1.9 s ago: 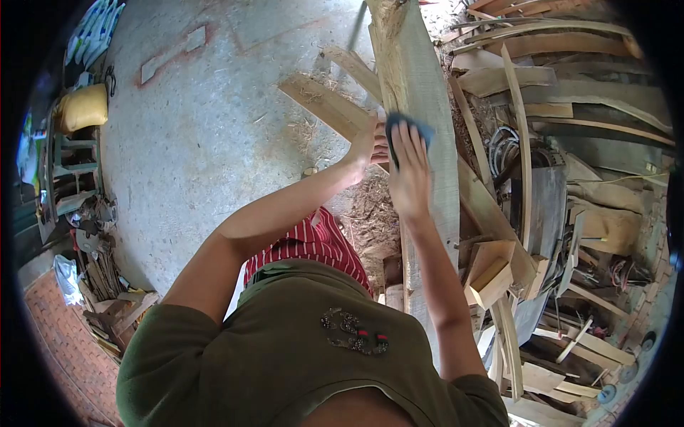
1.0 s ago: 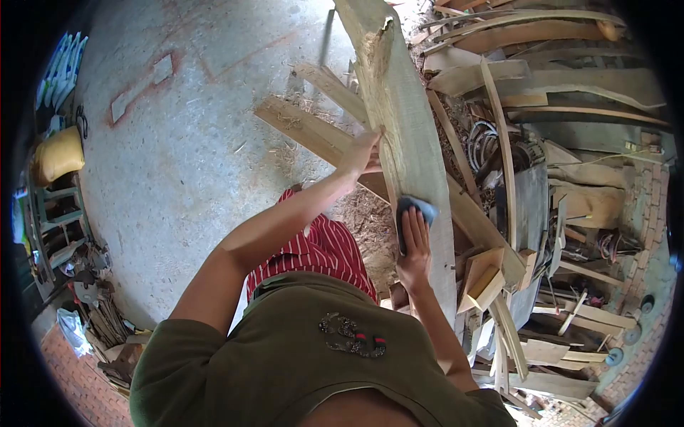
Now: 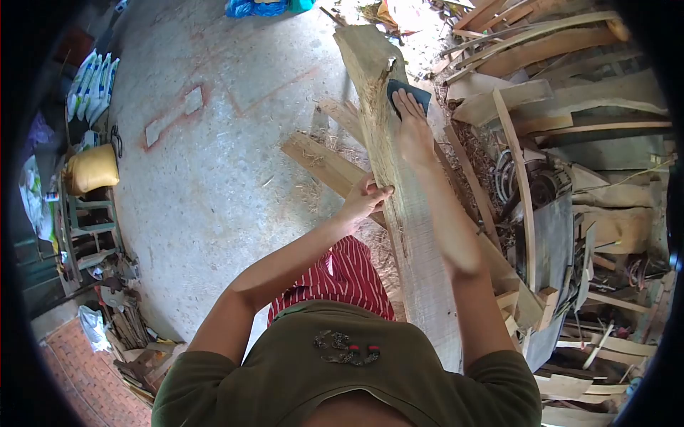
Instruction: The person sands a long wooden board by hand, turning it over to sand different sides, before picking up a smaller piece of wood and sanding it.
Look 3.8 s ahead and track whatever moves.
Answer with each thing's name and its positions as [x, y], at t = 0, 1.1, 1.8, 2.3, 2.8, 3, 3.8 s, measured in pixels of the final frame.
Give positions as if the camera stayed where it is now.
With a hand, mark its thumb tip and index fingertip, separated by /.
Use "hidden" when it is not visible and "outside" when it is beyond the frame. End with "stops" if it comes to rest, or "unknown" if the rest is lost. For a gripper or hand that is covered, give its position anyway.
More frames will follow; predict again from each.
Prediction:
long wooden board: [419, 230] [411, 172] [404, 174] [408, 183] [434, 199] [431, 221] [433, 280]
dark blue sandpaper sheet: [408, 98] [398, 56] [351, 25] [390, 34] [419, 74] [435, 151] [454, 193]
left hand: [392, 188]/[386, 174] [380, 106]/[370, 97] [379, 108]/[371, 98] [382, 107]/[371, 100] [383, 105]/[366, 97] [381, 105]/[372, 93] [414, 192]/[391, 170]
right hand: [395, 122]/[397, 100] [386, 80]/[389, 59] [342, 43]/[341, 28] [382, 57]/[382, 34] [397, 83]/[417, 77] [412, 162]/[431, 141] [447, 213]/[450, 204]

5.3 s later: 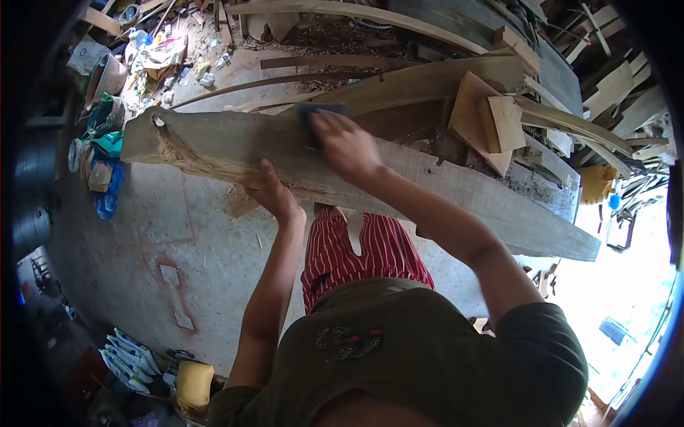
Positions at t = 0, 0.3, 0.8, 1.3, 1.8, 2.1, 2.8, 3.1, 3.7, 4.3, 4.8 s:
long wooden board: [390, 176] [386, 185] [391, 173] [370, 160] [374, 179] [389, 182] [409, 184] [428, 189] [434, 188] [463, 213] [470, 225]
dark blue sandpaper sheet: [320, 118] [363, 134] [311, 121] [242, 112] [303, 127] [356, 133] [482, 177] [450, 164] [517, 195] [563, 212] [576, 242]
left hand: [265, 161]/[248, 168] [262, 161]/[259, 160] [263, 161]/[244, 170] [264, 164]/[245, 182] [263, 164]/[246, 180] [261, 161]/[244, 176] [255, 160]/[242, 169] [303, 176]/[299, 167] [314, 169]/[321, 156] [317, 191]/[323, 168] [289, 206]/[311, 177]
right hand: [334, 136]/[324, 112] [380, 152]/[366, 127] [330, 142]/[316, 118] [255, 135]/[241, 110] [329, 137]/[317, 122] [371, 154]/[353, 126] [491, 200]/[484, 179] [457, 197]/[449, 171] [512, 215]/[514, 194] [560, 221]/[559, 212] [579, 247]/[577, 239]

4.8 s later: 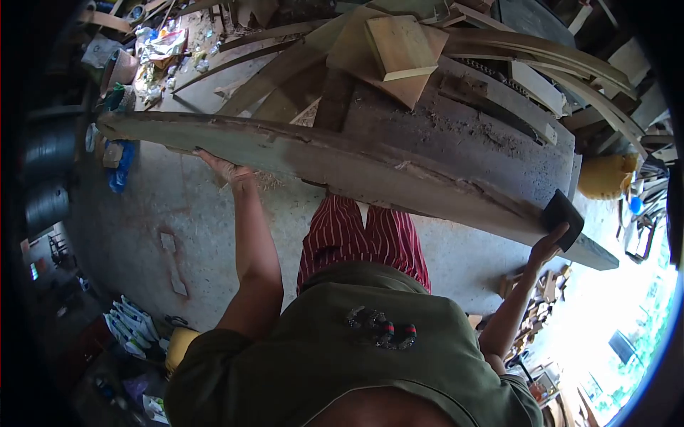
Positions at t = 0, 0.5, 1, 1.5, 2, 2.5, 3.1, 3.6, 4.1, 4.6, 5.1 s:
long wooden board: [358, 169] [418, 151] [386, 136] [347, 116] [340, 112] [381, 121] [407, 134] [541, 208] [556, 206] [563, 204] [592, 223]
dark blue sandpaper sheet: [562, 219] [588, 208] [583, 202] [539, 158] [359, 125] [307, 111] [537, 171] [586, 208] [603, 216] [603, 210] [614, 220]
left hand: [194, 155]/[207, 129] [202, 130]/[217, 97] [212, 120]/[235, 92] [209, 123]/[237, 94] [216, 122]/[239, 82] [234, 102]/[262, 77] [221, 102]/[246, 81] [522, 192]/[540, 150] [523, 194]/[526, 164] [534, 204]/[538, 164] [580, 225]/[589, 201]
right hand: [565, 225]/[565, 215] [589, 212]/[589, 202] [575, 202]/[582, 201] [542, 187]/[546, 159] [384, 156]/[356, 121] [332, 147]/[319, 110] [525, 193]/[534, 169] [570, 215]/[583, 201] [591, 222]/[602, 211] [592, 224]/[603, 212] [609, 232]/[617, 224]

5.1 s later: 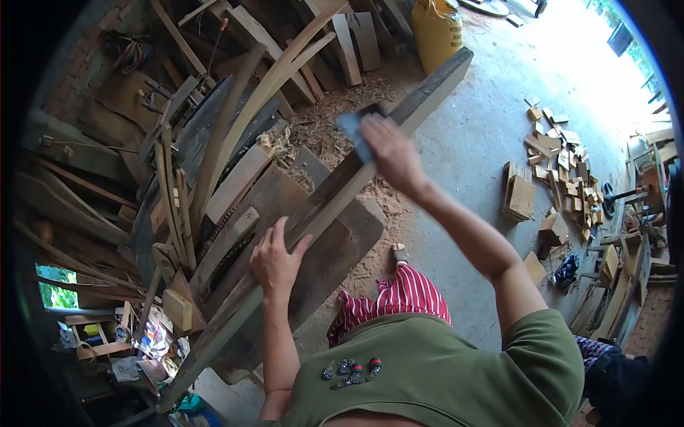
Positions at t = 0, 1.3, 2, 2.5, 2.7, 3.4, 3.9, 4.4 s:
long wooden board: [305, 224] [333, 194] [333, 212] [316, 232] [313, 226] [323, 203] [322, 205] [306, 225]
dark blue sandpaper sheet: [361, 126] [464, 47] [474, 37] [467, 58] [460, 55] [402, 86] [431, 60] [480, 50]
left hand: [311, 238]/[283, 219] [312, 231]/[282, 229] [321, 239]/[292, 241] [302, 247]/[278, 248] [306, 245]/[279, 248] [299, 232]/[269, 240] stops
right hand: [383, 136]/[370, 118] [464, 62]/[456, 48] [472, 45]/[473, 33] [457, 74]/[459, 56] [454, 78]/[449, 57] [416, 101]/[407, 81] [441, 73]/[436, 56] [470, 50]/[470, 46]

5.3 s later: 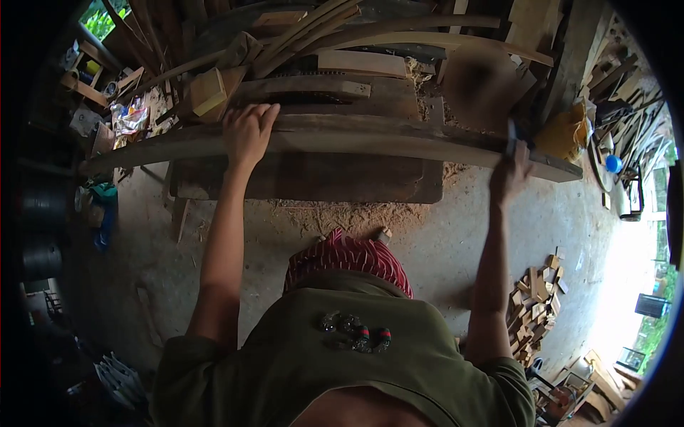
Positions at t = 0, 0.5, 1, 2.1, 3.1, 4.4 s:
long wooden board: [326, 133] [334, 133] [293, 134] [319, 164] [329, 169] [434, 159]
dark blue sandpaper sheet: [516, 139] [469, 111] hidden [532, 159] [375, 175] [556, 176]
left hand: [282, 109]/[275, 107] [272, 111]/[265, 114] [200, 115]/[165, 146] [172, 201]/[176, 201] [171, 184]/[159, 200] [422, 151]/[427, 130]
right hand: [504, 155]/[512, 136] [470, 140]/[470, 115] [552, 156]/[556, 153] [520, 167]/[529, 158] [390, 196]/[383, 170] [544, 191]/[550, 177]

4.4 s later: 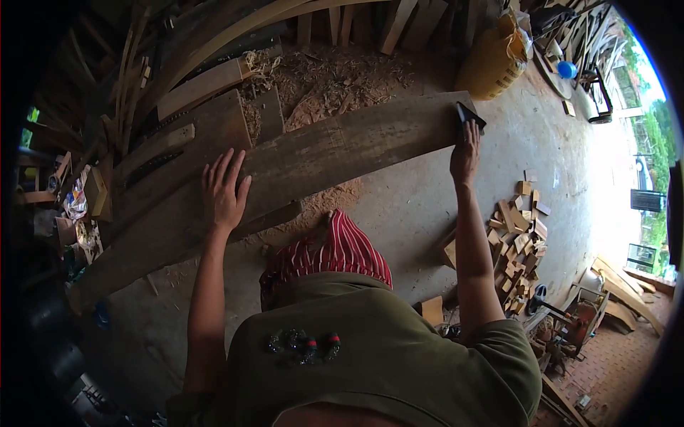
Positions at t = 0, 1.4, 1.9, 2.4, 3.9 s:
long wooden board: [267, 176] [240, 193] [191, 214] [171, 233] [141, 252]
dark blue sandpaper sheet: [469, 117] [439, 90] [396, 87] [260, 140] [128, 227]
left hand: [247, 177]/[242, 152] [250, 178]/[239, 154] [237, 174]/[227, 158] [143, 241]/[128, 244] [135, 275]/[137, 282]
right hand: [456, 142]/[460, 121] [442, 112]/[437, 90] [403, 101]/[397, 87] [285, 153]/[262, 138] [138, 234]/[128, 226]

